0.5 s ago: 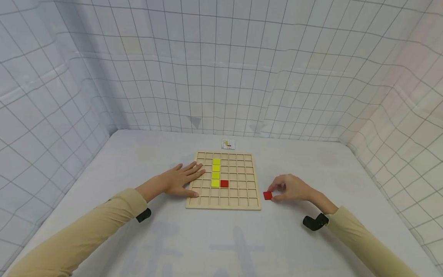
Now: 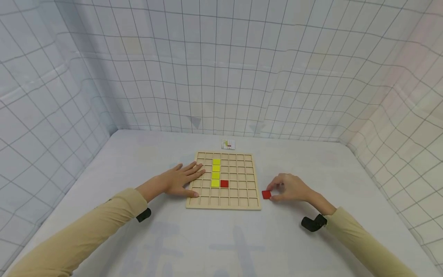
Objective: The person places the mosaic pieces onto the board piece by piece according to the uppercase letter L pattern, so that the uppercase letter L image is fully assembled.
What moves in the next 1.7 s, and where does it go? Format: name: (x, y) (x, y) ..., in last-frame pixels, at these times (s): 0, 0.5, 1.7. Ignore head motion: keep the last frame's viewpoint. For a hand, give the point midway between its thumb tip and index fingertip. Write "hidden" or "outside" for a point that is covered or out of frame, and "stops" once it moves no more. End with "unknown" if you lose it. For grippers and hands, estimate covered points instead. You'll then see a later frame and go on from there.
red square mosaic tile: (267, 195) (259, 185) (234, 184)
right hand: (262, 195) (254, 186) (229, 184)

